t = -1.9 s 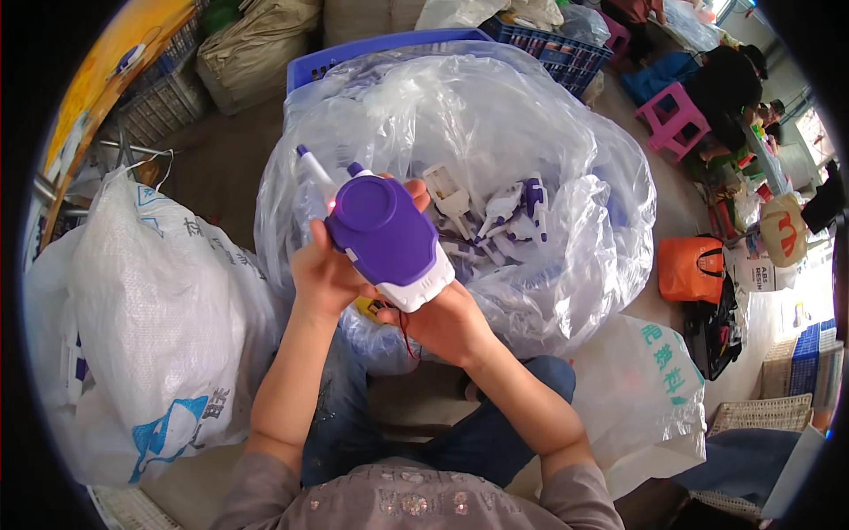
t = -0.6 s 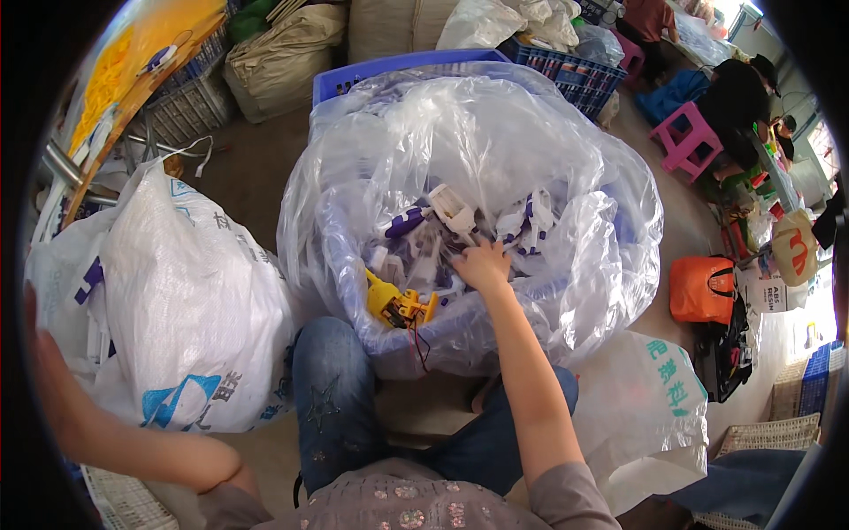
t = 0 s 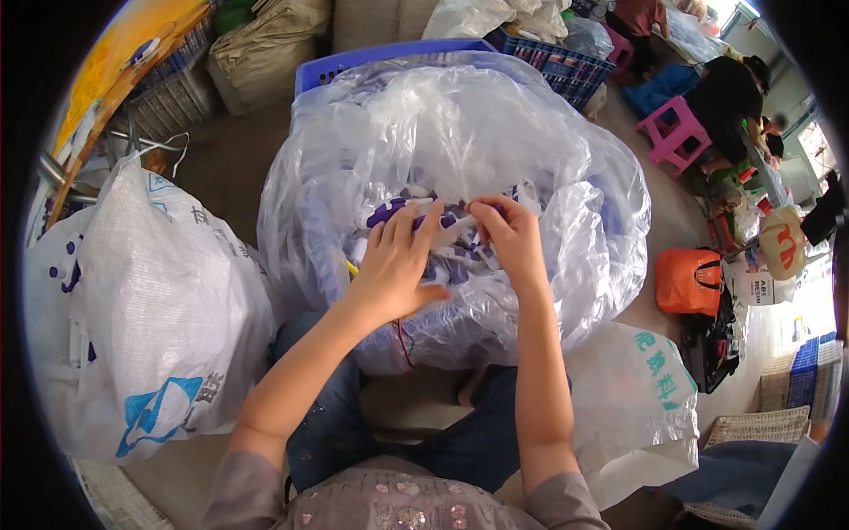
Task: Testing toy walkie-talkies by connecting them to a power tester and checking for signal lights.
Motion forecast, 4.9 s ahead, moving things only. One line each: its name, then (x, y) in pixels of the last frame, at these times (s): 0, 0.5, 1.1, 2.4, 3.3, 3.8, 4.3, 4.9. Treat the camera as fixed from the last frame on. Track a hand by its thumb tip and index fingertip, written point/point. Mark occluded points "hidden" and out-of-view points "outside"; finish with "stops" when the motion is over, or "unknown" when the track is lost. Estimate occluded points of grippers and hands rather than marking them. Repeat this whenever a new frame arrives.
purple and white toy walkie-talkie: (448, 228) (366, 214) (391, 240) (390, 262) (416, 255) (422, 287) (408, 300) (409, 300)
yellow wired power tester plug: (397, 304) (396, 308) (446, 235) (402, 266) (402, 292) hidden hidden hidden
left hand: (434, 271)/(437, 209) (350, 187)/(364, 188) (370, 191)/(402, 211) (374, 219)/(400, 231) (390, 249)/(437, 219) (404, 291)/(444, 253) (384, 304)/(439, 271) (389, 295)/(442, 265)
right hand: (476, 207)/(472, 209) (408, 321)/(415, 299) (458, 220)/(455, 194) (396, 247)/(407, 243) (517, 252)/(535, 229) (480, 253)/(479, 237) (461, 251)/(463, 245) (426, 362)/(456, 316)

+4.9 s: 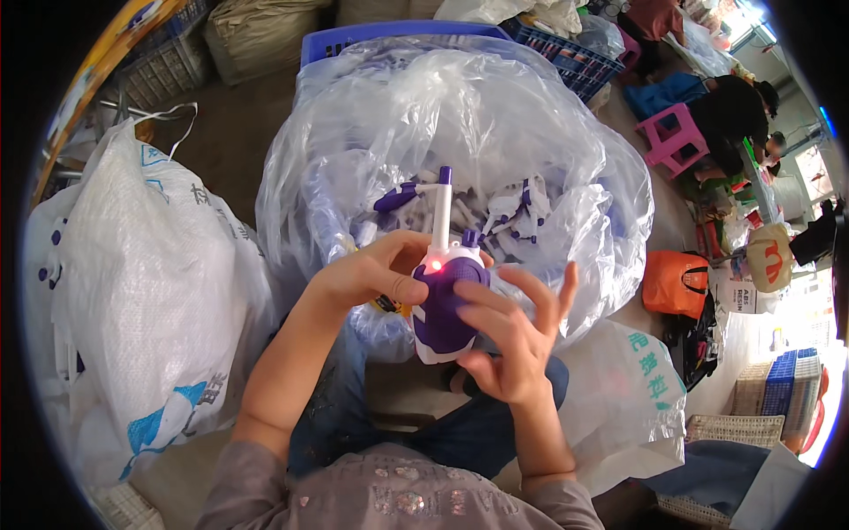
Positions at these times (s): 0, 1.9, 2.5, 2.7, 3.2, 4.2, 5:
purple and white toy walkie-talkie: hidden (420, 208) (357, 200) (367, 214) (404, 239) (397, 244) (463, 262)
yellow wired power tester plug: hidden hidden (390, 288) (416, 252) (431, 255) (412, 259) (426, 295)
left hand: (427, 297)/(469, 262) (340, 223)/(390, 221) (314, 165)/(376, 171) (319, 168)/(381, 177) (395, 191)/(423, 208) (393, 201)/(416, 215) (396, 247)/(439, 207)
right hand: (464, 367)/(490, 319) (438, 235)/(429, 210) (399, 283)/(406, 256) (419, 265)/(427, 245) (434, 251)/(452, 251) (412, 246)/(425, 245) (442, 255)/(407, 249)

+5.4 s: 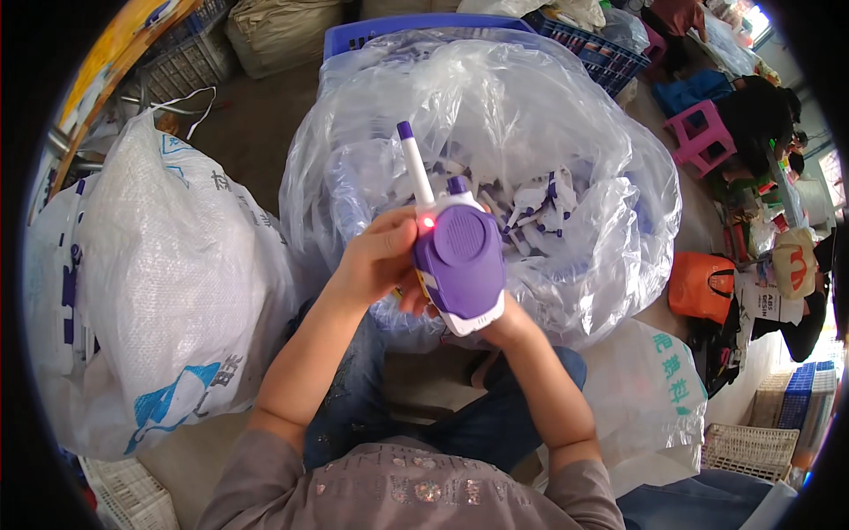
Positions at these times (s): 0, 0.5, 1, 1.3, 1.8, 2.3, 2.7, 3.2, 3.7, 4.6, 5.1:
purple and white toy walkie-talkie: (460, 261) (442, 245) (433, 217) (437, 203) (384, 170) (188, 278) (95, 367) stops
purple and white toy walkie-talkie: hidden hidden hidden hidden hidden hidden (460, 234) (369, 222) (415, 226) (441, 229) (425, 228)
yellow wired power tester plug: (423, 282) (423, 270) (424, 259) (424, 252) (410, 254) (407, 286) (407, 286) (399, 286) (484, 209) (458, 249) (426, 258)
left hand: (406, 213)/(458, 218) (407, 185)/(444, 199) (383, 175)/(433, 171) (369, 168)/(437, 165) (332, 163)/(357, 123) unknown
right hand: (441, 261)/(425, 259) (465, 312)/(496, 237) (486, 261)/(496, 214) (466, 246)/(439, 224) (441, 245)/(417, 241) (517, 228)/(508, 217) (507, 183)/(496, 177) (401, 288)/(401, 257) (522, 217)/(494, 174) (450, 237)/(474, 240) (426, 255)/(440, 255)

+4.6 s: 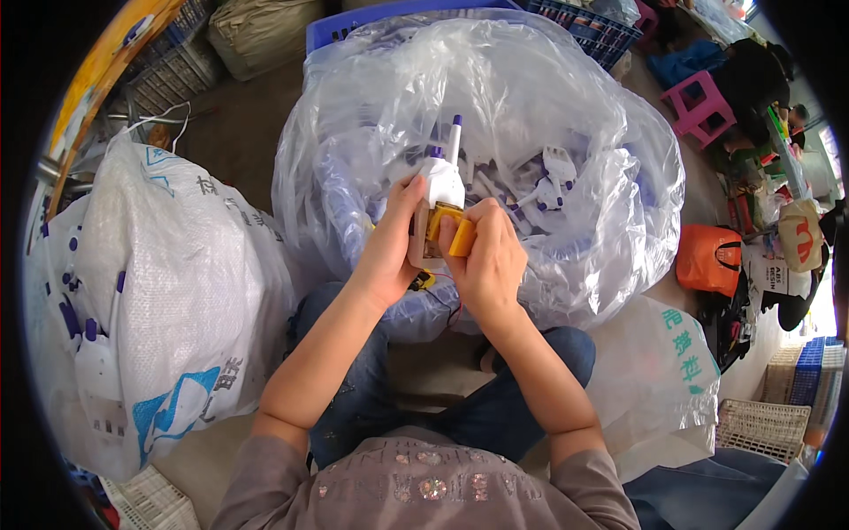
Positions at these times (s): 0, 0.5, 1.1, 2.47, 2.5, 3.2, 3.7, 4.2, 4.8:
purple and white toy walkie-talkie: (435, 212) (419, 212) (427, 213) (427, 230) (428, 231) (435, 233) (491, 241) (442, 246) (437, 253)
yellow wired power tester plug: (450, 231) (418, 242) (447, 232) (431, 251) (432, 252) (450, 250) (458, 276) (402, 265) (394, 266)
left hand: (410, 176)/(429, 178) (388, 179)/(408, 171) (408, 171)/(415, 165) (405, 182)/(434, 194) (405, 182)/(433, 194) (421, 189)/(441, 199) (378, 216)/(438, 182) (389, 197)/(435, 192) (394, 206)/(433, 205)
right hand: (445, 219)/(469, 221) (420, 240)/(435, 238) (453, 218)/(465, 219) (438, 225)/(452, 242) (436, 229)/(450, 245) (456, 219)/(464, 232) (448, 228)/(450, 209) (495, 279)/(515, 236) (456, 317)/(472, 245)

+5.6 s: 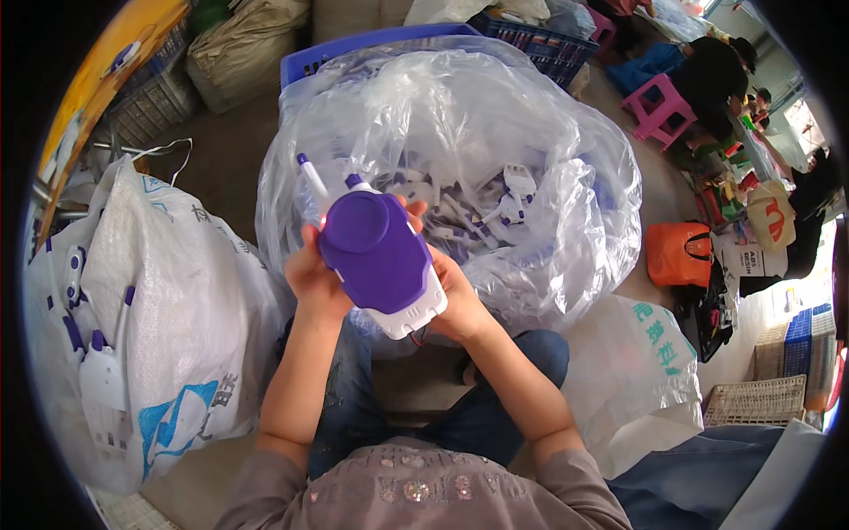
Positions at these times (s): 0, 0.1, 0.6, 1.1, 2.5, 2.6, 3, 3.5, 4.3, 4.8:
purple and white toy walkie-talkie: (379, 260) (374, 252) (202, 273) hidden (64, 332) stops
purple and white toy walkie-talkie: (519, 180) (519, 180) (519, 180) (519, 188) (343, 226) (342, 229) (380, 242) (388, 221) (379, 247) (367, 259)
yellow wired power tester plug: (372, 277) (372, 276) (371, 272) (388, 289) (386, 286) (390, 287) (408, 217) (448, 212) (388, 254) (371, 275)
left hand: (283, 232)/(391, 196) (258, 234)/(371, 186) (218, 368)/(123, 262) unknown
right hand: (399, 295)/(383, 249) (397, 295)/(380, 249) (392, 265)/(387, 243) (519, 195)/(524, 189) (393, 279)/(388, 262) (406, 260)/(399, 242) (432, 215)/(423, 180) (471, 180)/(453, 173) (391, 230)/(406, 237) (374, 261)/(387, 262)

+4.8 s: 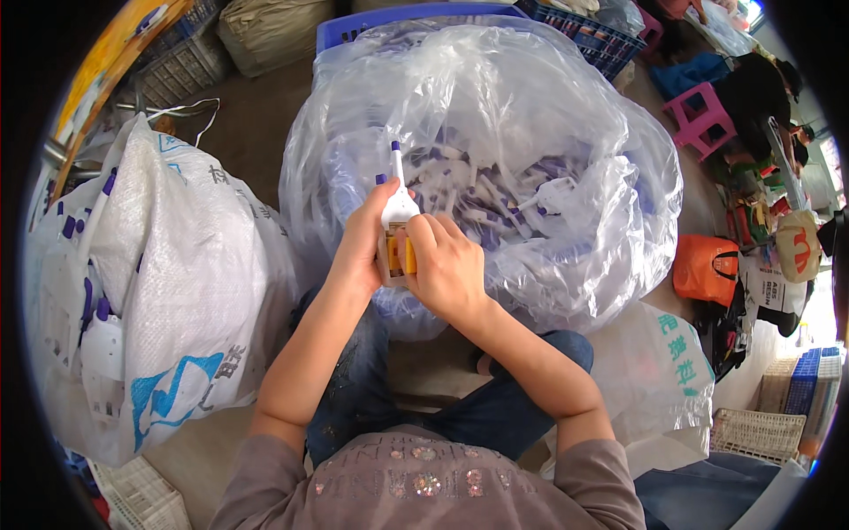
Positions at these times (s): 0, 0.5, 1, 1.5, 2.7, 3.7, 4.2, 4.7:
purple and white toy walkie-talkie: (398, 236) (420, 222) (442, 243) (463, 285) (389, 288) (281, 238) hidden hidden
purple and white toy walkie-talkie: (556, 195) (556, 195) (556, 195) (556, 195) (556, 195) (556, 195) (554, 198) (511, 166)
yellow wired power tester plug: (401, 253) (429, 228) (424, 255) (417, 288) (452, 294) (393, 228) (410, 267) (410, 267)
left hand: (390, 179)/(411, 194) (401, 167)/(431, 184) (370, 233)/(456, 174) (430, 265)/(472, 243) (278, 260)/(433, 199) (272, 319)/(157, 170) unknown
right hand: (405, 239)/(419, 241) (430, 206)/(443, 211) (450, 236)/(410, 222) (487, 200)/(486, 211) (504, 300)/(494, 260) (422, 232)/(419, 228) (540, 207)/(535, 198) (542, 151)/(538, 147)

